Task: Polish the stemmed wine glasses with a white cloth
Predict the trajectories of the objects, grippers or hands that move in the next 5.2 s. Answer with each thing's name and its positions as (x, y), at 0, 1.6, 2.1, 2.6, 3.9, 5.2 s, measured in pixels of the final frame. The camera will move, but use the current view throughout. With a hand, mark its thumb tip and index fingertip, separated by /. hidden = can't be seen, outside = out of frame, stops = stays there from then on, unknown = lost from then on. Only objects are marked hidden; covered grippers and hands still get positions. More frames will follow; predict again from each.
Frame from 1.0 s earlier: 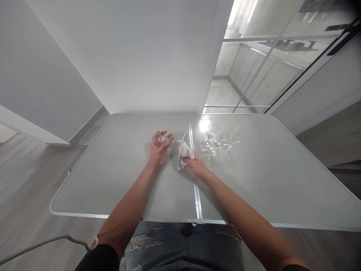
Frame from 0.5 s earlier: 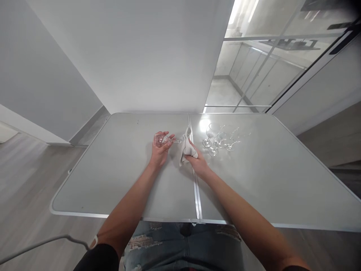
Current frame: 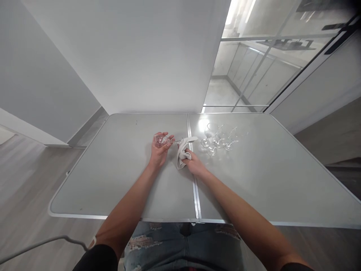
clear stemmed wine glass: (167, 141) (168, 141) (170, 143) (168, 143) (171, 145) (238, 160)
white cloth: (184, 152) (187, 149) (187, 148) (183, 153) (213, 178) (237, 191)
left hand: (171, 145)/(163, 136) (172, 146)/(164, 136) (174, 148)/(166, 137) (173, 147)/(165, 137) (169, 144)/(168, 134) (183, 150)/(176, 159)
right hand: (182, 158)/(177, 148) (183, 158)/(181, 147) (187, 154)/(185, 149) (186, 156)/(183, 150) (184, 151)/(184, 166) (230, 160)/(228, 161)

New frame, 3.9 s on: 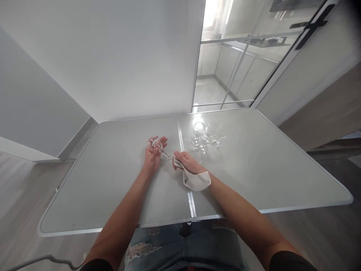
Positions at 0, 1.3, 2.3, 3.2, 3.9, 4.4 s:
clear stemmed wine glass: (160, 148) (225, 156) (217, 148) hidden hidden hidden
white cloth: (193, 177) (214, 187) (214, 187) (177, 188) (173, 159) (165, 156)
left hand: (158, 148)/(157, 138) (173, 152)/(167, 162) (174, 153)/(169, 163) (174, 152)/(174, 158) (169, 153)/(178, 148) (169, 151)/(170, 146)
right hand: (173, 153)/(175, 168) (218, 156)/(217, 158) (214, 149)/(217, 144) (168, 167)/(168, 170) (186, 137)/(182, 138) unknown

